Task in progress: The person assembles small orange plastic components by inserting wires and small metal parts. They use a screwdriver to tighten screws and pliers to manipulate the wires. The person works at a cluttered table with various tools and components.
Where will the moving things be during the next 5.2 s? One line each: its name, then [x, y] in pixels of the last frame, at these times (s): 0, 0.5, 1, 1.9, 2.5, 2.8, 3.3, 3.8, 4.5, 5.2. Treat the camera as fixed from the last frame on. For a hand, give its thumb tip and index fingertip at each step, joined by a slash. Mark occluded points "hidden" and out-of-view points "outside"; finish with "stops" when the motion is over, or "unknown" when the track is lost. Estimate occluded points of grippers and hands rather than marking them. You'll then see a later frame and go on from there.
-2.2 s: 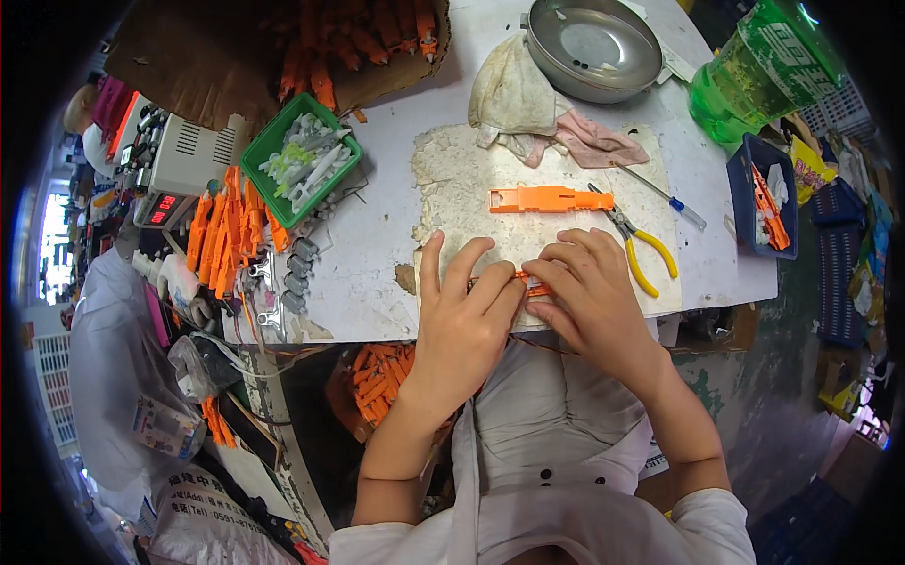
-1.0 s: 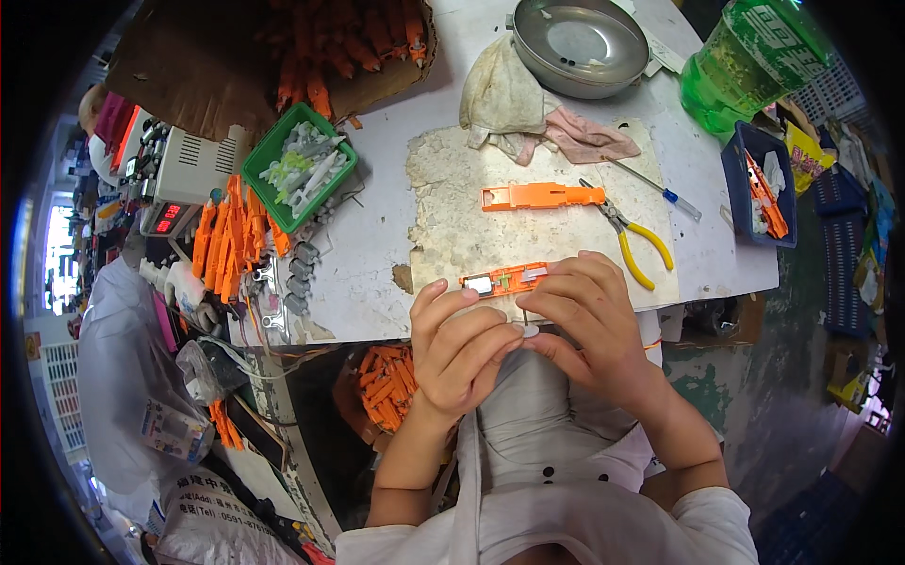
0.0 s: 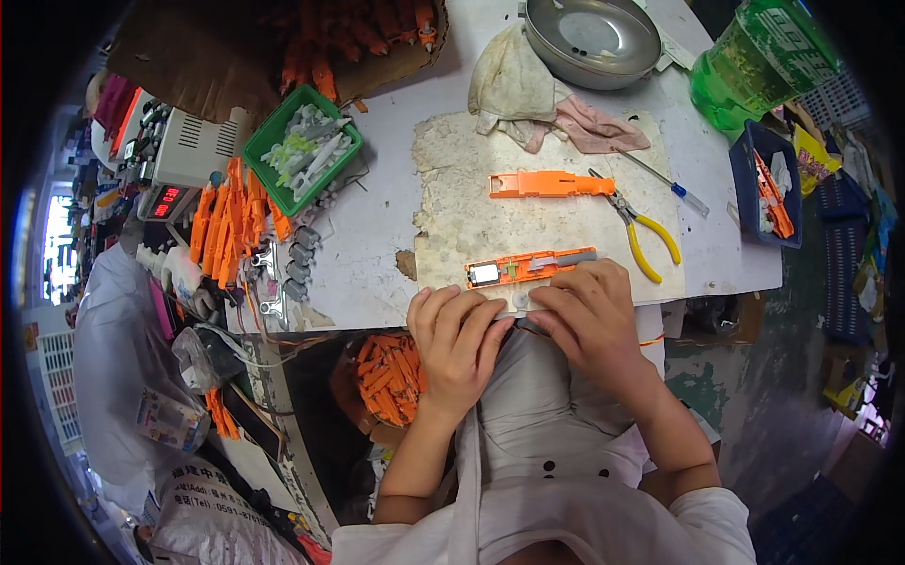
gray plastic plunger: [564, 260] [564, 260] [564, 260] [564, 260] [564, 260] [564, 260] hidden hidden [577, 268] [594, 221]
small white plastic gear: [519, 301] [517, 300] [539, 331] hidden hidden hidden hidden hidden hidden hidden
left hand: [502, 319]/[496, 306] [509, 315]/[503, 293] [528, 338]/[523, 322] [512, 290]/[511, 279] [507, 287]/[508, 275] [513, 285]/[516, 271] [515, 300]/[518, 273] [517, 312]/[523, 275] [522, 310]/[525, 277] unknown
right hand: [538, 319]/[541, 295] [537, 306]/[535, 291] [547, 321]/[549, 316] [599, 305]/[596, 289] [584, 305]/[582, 288] [569, 303]/[568, 282] [536, 288]/[536, 253] [537, 285]/[538, 250] [604, 280]/[605, 255] [625, 229]/[626, 216]

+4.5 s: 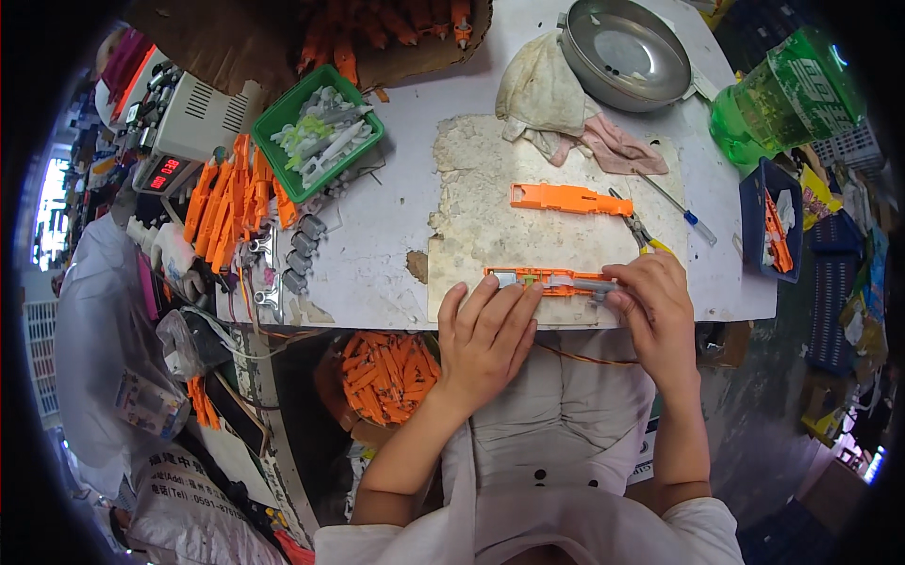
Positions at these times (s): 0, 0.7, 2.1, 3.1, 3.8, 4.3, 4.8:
gray plastic plunger: [591, 285] [610, 241] stops
small white plastic gear: hidden hidden [579, 344] [567, 357] [552, 284] hidden hidden
right hand: [612, 299]/[616, 274] [637, 251]/[639, 238] [599, 354]/[591, 343] [585, 366]/[581, 355] [562, 288]/[567, 279] [563, 293]/[566, 274] [571, 300]/[567, 277]

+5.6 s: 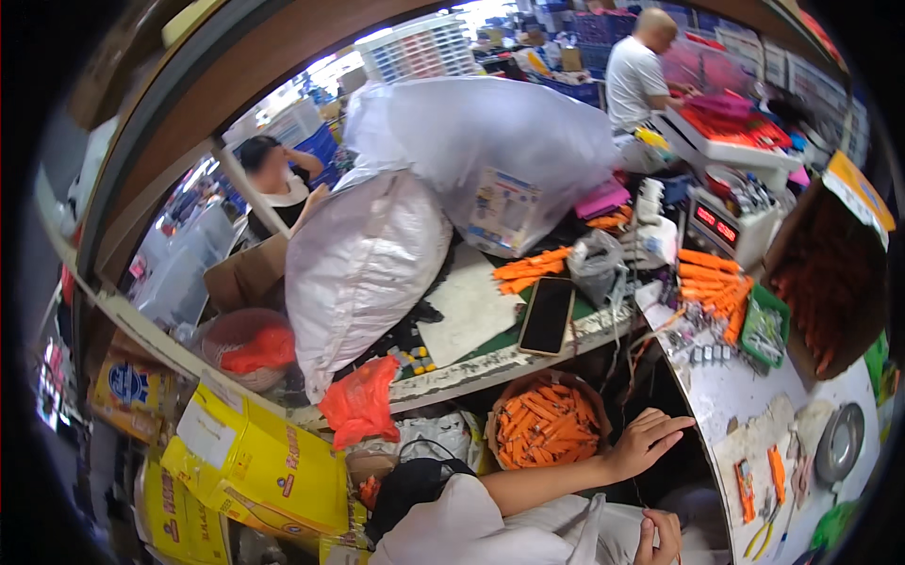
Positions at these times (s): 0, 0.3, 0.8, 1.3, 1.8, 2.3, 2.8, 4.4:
left hand: [678, 438]/[689, 418] [657, 450]/[682, 416] [458, 261]/[404, 230] outside/[497, 549] outside outside unknown
right hand: [646, 522]/[648, 514] [624, 508]/[622, 499] [604, 515]/[605, 505] [598, 530]/[603, 515] [601, 533]/[605, 518] [675, 505]/[663, 495] [638, 496]/[622, 491] [624, 508]/[609, 497]

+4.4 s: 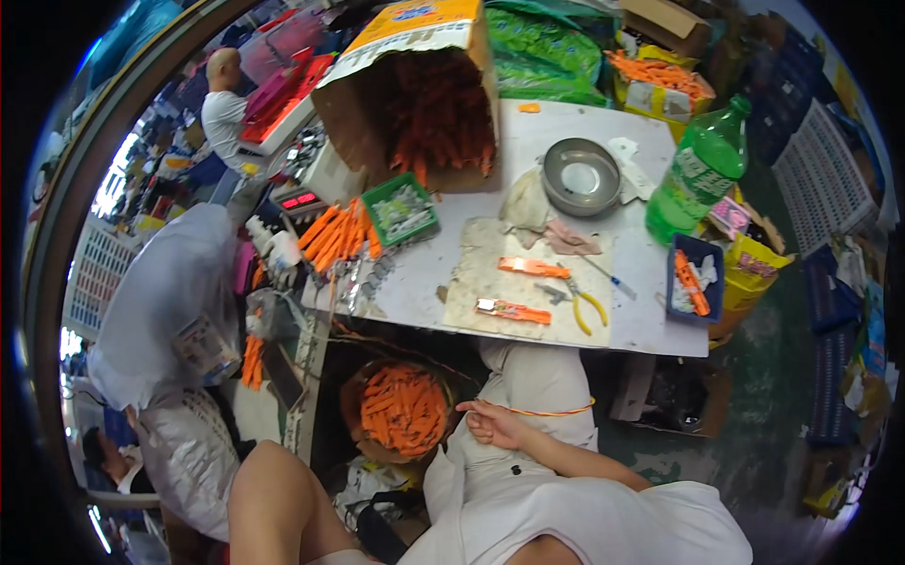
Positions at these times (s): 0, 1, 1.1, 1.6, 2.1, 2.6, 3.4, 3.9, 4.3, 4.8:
orange plastic housing with motor: [513, 311] [508, 308] [508, 308] [503, 315] [503, 314] [487, 300] [515, 316] [507, 315] [504, 313] [512, 313]
left hand: outside [445, 335]/[440, 305] [474, 316]/[473, 291] [483, 321]/[485, 304] [485, 317]/[483, 302] [472, 320]/[476, 305] [484, 317]/[485, 302] [485, 319]/[484, 304] [488, 319]/[486, 302] [493, 315]/[494, 308]
right hand: [476, 402]/[458, 409] [515, 324]/[524, 298] [516, 322]/[522, 295] [509, 327]/[511, 306] [506, 326]/[508, 304] [480, 326]/[485, 306] [528, 335]/[542, 319] [510, 327]/[516, 307] [510, 325]/[513, 304] [519, 328]/[525, 303]

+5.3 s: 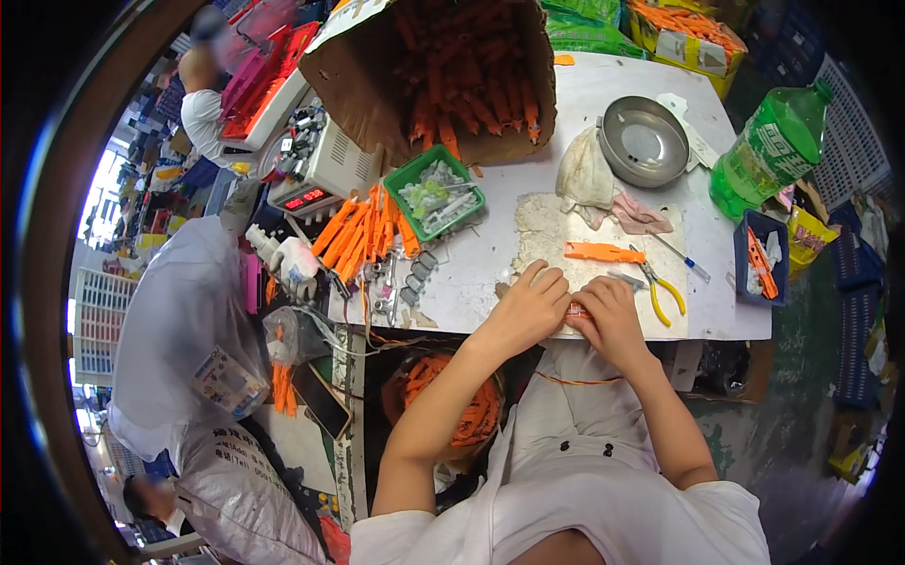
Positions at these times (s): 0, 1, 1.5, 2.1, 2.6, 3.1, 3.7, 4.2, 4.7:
small white plastic gear: hidden hidden [719, 339] [770, 406] [721, 373] [676, 382] [651, 384] [646, 377] [646, 370]
left hand: [558, 312]/[562, 302] [581, 370]/[583, 367] [643, 351]/[635, 345] [771, 287]/[768, 278] [421, 216]/[416, 211] [434, 169]/[432, 166] [443, 168]/[438, 162] [442, 164]/[444, 155] [421, 174]/[437, 163]
right hand: [573, 324]/[576, 299] [594, 357]/[593, 356] [722, 329]/[716, 339] [786, 399]/[772, 403] [731, 364]/[720, 371] [682, 371]/[676, 374] [654, 371]/[652, 373] [650, 367]/[648, 369] [649, 358]/[648, 362]

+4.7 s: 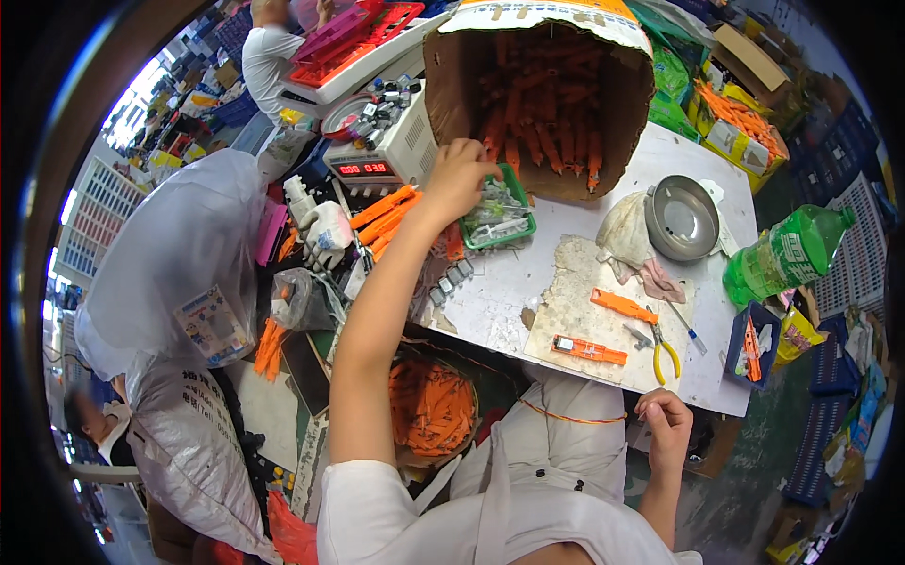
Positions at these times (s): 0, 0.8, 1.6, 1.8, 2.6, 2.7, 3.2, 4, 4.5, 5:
small white plastic gear: hidden hidden hidden hidden [572, 326] [588, 351] [599, 371] [590, 379] [585, 371] [574, 345]
left hand: [477, 184]/[495, 180] [456, 197]/[478, 188] [461, 202]/[459, 202] [463, 200]/[459, 197] [563, 323]/[559, 325] [575, 350]/[578, 332] [587, 374]/[589, 339] [582, 375]/[585, 344] [575, 369]/[579, 345] [564, 393]/[566, 354]

